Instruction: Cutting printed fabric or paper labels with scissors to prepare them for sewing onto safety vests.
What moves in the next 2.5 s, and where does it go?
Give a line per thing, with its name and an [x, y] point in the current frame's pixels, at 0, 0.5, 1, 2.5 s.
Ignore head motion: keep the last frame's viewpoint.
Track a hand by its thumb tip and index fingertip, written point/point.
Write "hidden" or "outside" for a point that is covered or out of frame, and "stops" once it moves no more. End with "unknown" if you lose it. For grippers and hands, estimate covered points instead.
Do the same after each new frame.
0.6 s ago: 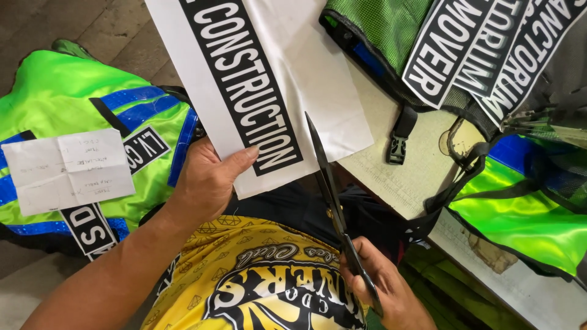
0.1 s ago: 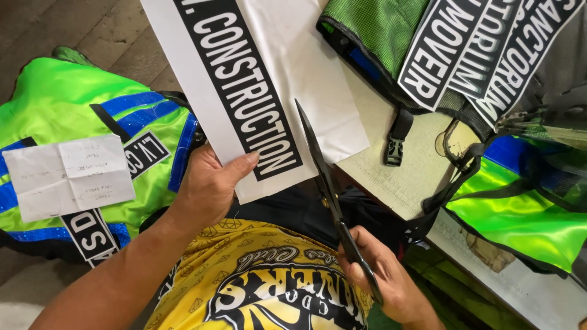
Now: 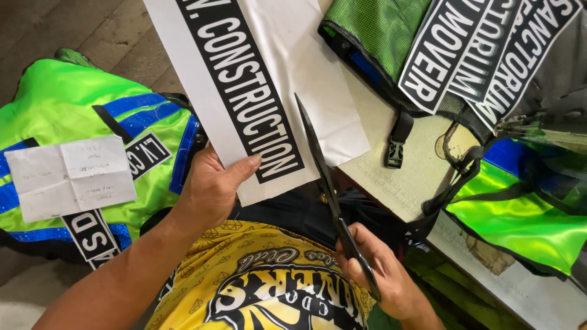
white label sheet printed L.V. CONSTRUCTION: [257, 88] [256, 87] [256, 88] [271, 93]
large black scissors: [330, 195] [331, 189] [331, 189] [332, 179]
left hand: [258, 157]/[266, 135] [261, 158]/[269, 140] [259, 158]/[269, 139] [257, 173]/[271, 162]
right hand: [349, 261]/[338, 256] [346, 253]/[336, 248] [343, 253]/[339, 250] [344, 230]/[343, 237]

